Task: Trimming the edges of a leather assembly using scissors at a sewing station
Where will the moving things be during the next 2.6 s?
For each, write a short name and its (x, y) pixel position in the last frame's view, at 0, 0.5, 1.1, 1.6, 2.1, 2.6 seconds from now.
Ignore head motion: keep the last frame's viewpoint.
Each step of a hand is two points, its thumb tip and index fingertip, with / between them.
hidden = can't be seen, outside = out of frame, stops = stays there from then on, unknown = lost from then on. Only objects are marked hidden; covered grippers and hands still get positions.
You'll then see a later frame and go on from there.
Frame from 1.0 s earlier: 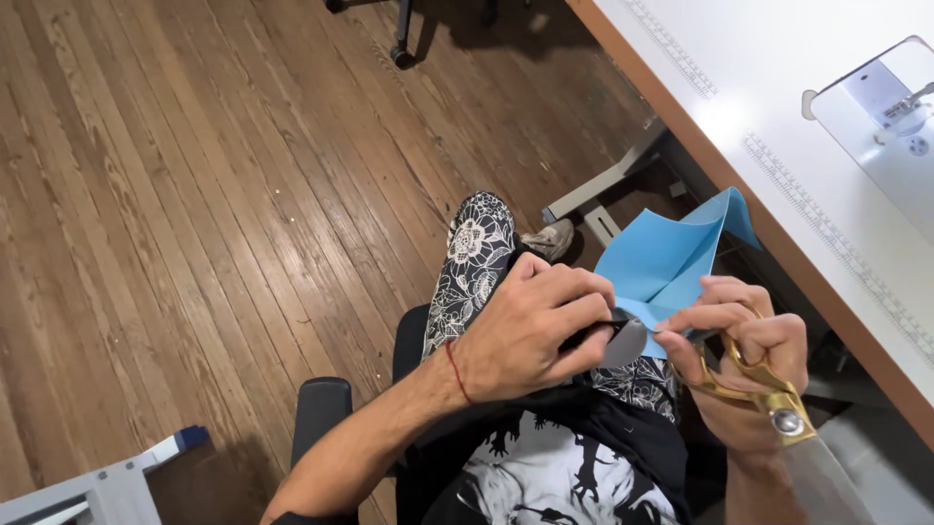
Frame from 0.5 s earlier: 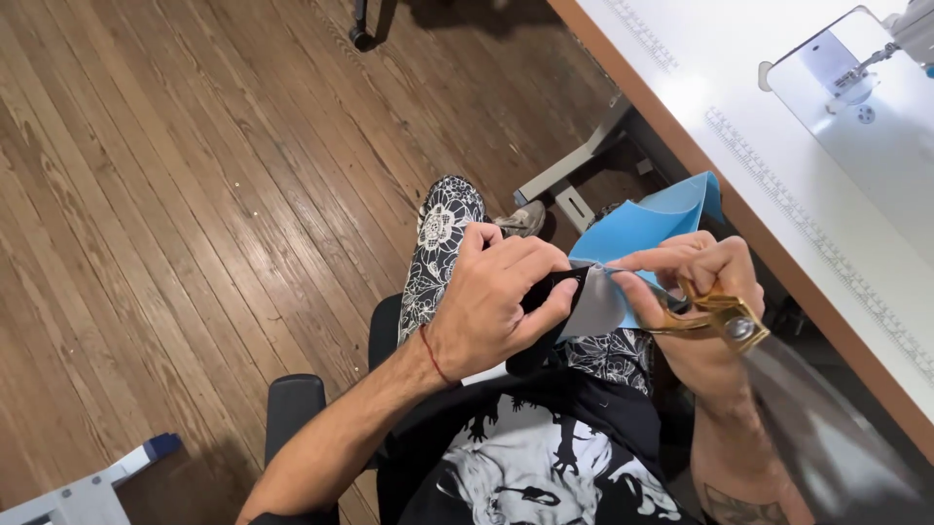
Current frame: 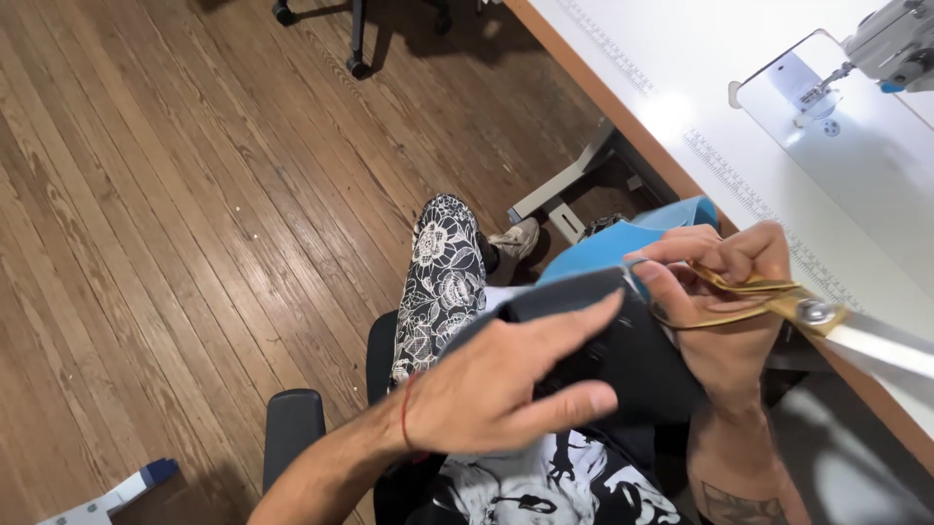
gold-handled scissors: (814, 312) outside (920, 297) (913, 274) (920, 250) (920, 250)
blue, white and black leather assembly: (606, 299) (617, 324) (577, 273) outside outside outside
left hand: (601, 402)/(618, 298) (603, 351)/(592, 291) (652, 206)/(575, 160) (798, 113)/outside (736, 117)/(781, 83) (718, 105)/(769, 98)
right hand: (641, 257)/(725, 272) (714, 306)/(809, 295) (866, 343)/(929, 330) (913, 332)/outside (800, 211)/(818, 192) (685, 155)/(708, 142)

